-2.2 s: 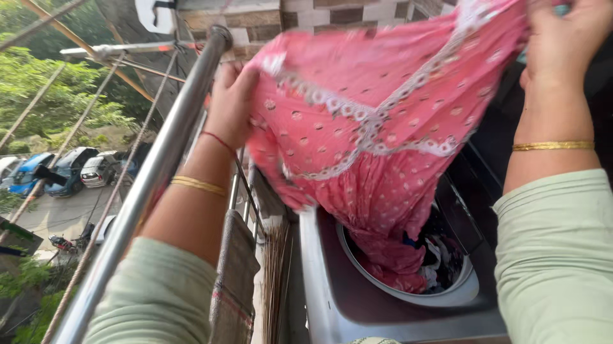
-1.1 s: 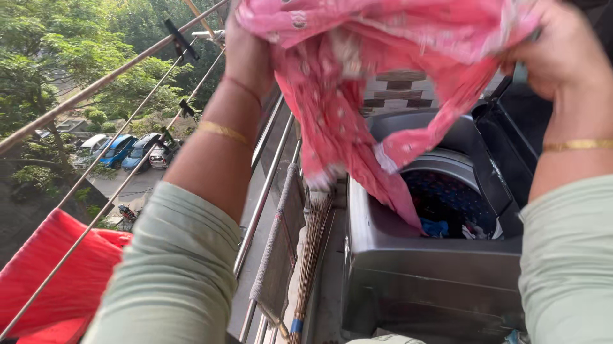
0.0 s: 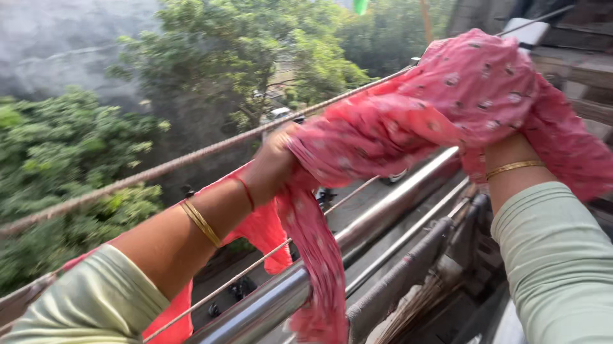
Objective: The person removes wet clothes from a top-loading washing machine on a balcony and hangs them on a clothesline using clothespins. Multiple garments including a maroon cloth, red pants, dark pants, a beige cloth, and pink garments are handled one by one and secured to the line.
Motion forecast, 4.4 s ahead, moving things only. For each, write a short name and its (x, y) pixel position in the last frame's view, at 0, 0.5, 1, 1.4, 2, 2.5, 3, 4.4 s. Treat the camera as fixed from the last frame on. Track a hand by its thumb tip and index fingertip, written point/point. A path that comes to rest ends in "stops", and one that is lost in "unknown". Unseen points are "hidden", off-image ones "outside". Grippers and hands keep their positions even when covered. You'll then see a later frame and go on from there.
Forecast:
pink patterned garment: (412, 124) (264, 170) (133, 197) outside outside outside outside outside
left hand: (309, 141)/(318, 138) (135, 174)/(155, 167) outside outside unknown
right hand: (455, 64)/(462, 46) (314, 109)/(311, 96) (166, 136)/(157, 127) outside outside outside outside outside

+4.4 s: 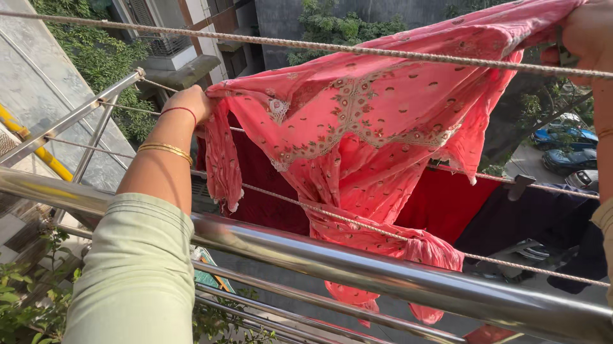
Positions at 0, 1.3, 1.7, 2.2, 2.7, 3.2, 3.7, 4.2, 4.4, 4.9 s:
pink patterned garment: (369, 153) (355, 222) (350, 224) (345, 222) (370, 212) (337, 218) (301, 203) (289, 211) (326, 206) (347, 222)
green clothespin: (567, 55) (437, 203) (441, 220) (446, 244) (440, 240) (432, 236) (417, 228) (432, 218) (515, 159) (523, 178)
left hand: (217, 97)/(203, 102) (298, 178)/(278, 179) (294, 164)/(294, 166) (301, 167)/(298, 166) (289, 187)/(292, 170) (285, 186)/(298, 164) (232, 143)/(245, 142) (218, 159)/(207, 158) (202, 141)/(197, 144) (205, 164)/(199, 165)
right hand: (547, 26)/(539, 26) (403, 206)/(406, 211) (411, 267)/(403, 253) (418, 260)/(419, 252) (439, 147)/(432, 141) (399, 238)/(390, 239) (389, 204)/(389, 211) (400, 209)/(401, 216) (475, 161)/(476, 168) (486, 175)/(489, 181)

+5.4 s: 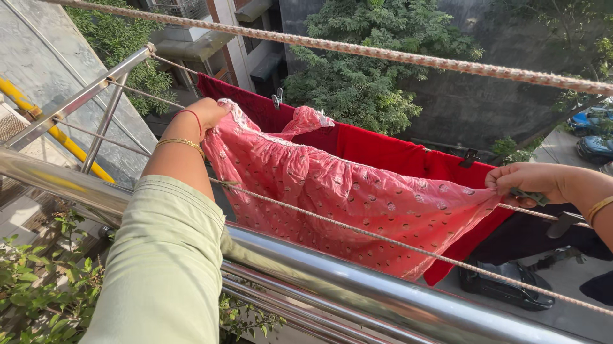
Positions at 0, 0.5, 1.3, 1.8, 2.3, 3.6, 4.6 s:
pink patterned garment: (345, 201) (360, 214) (337, 203) (326, 210) (329, 207) (356, 280) hidden
green clothespin: (529, 196) (474, 182) (382, 159) (324, 151) (321, 161) hidden hidden
left hand: (229, 105)/(226, 118) (233, 109)/(240, 108) (197, 119)/(199, 119) (280, 161)/(288, 151) (274, 157)/(278, 151) (554, 281)/(552, 261) unknown
right hand: (496, 192)/(497, 193) (527, 192)/(529, 192) (371, 156)/(374, 148) (322, 149)/(326, 139) (321, 141)/(319, 130) outside unknown

